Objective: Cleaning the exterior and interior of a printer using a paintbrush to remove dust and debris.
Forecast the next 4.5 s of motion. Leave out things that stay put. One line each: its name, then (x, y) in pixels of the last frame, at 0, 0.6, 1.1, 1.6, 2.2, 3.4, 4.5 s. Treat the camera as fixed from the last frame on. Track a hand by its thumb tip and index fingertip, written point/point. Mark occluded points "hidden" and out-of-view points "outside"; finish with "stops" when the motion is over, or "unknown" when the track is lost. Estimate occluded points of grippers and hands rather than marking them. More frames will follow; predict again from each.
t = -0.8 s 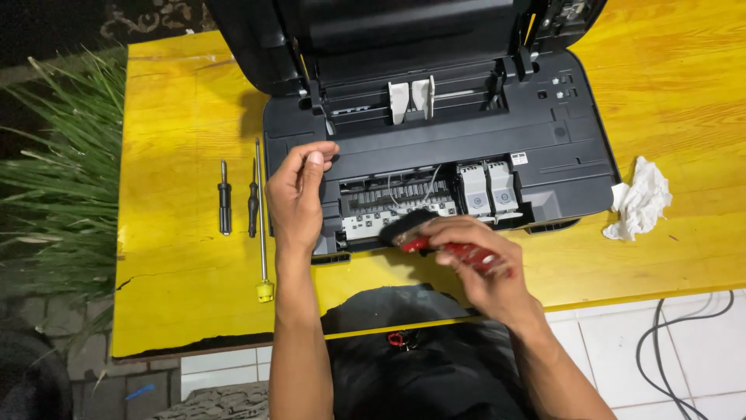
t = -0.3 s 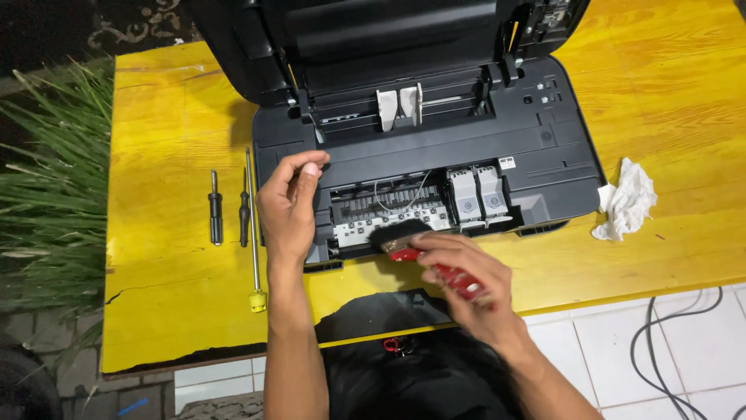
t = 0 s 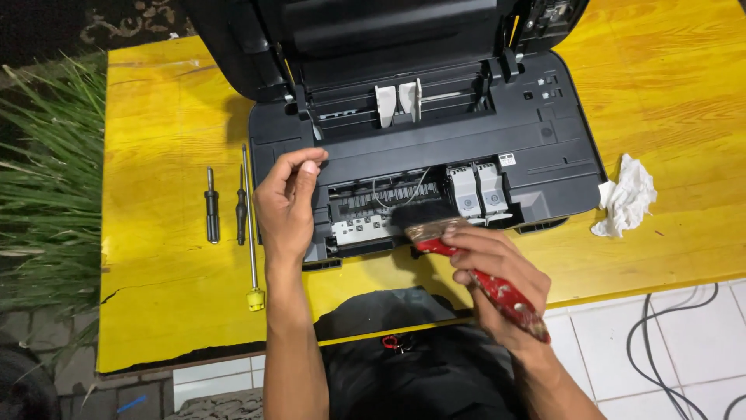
red-handled paintbrush: (466, 262) (492, 258) (473, 252) (474, 214) (457, 261) (438, 271) (318, 227)
left hand: (313, 164)/(322, 154) (310, 162)/(321, 152) (309, 163)/(322, 153) (347, 177)/(345, 156) (350, 178)/(342, 160) (345, 178)/(341, 162) (344, 297)/(315, 246)
right hand: (456, 272)/(452, 268) (486, 265)/(484, 259) (465, 256)/(459, 248) (474, 245)/(464, 231) (462, 276)/(454, 260) (446, 282)/(435, 269) (319, 298)/(303, 254)

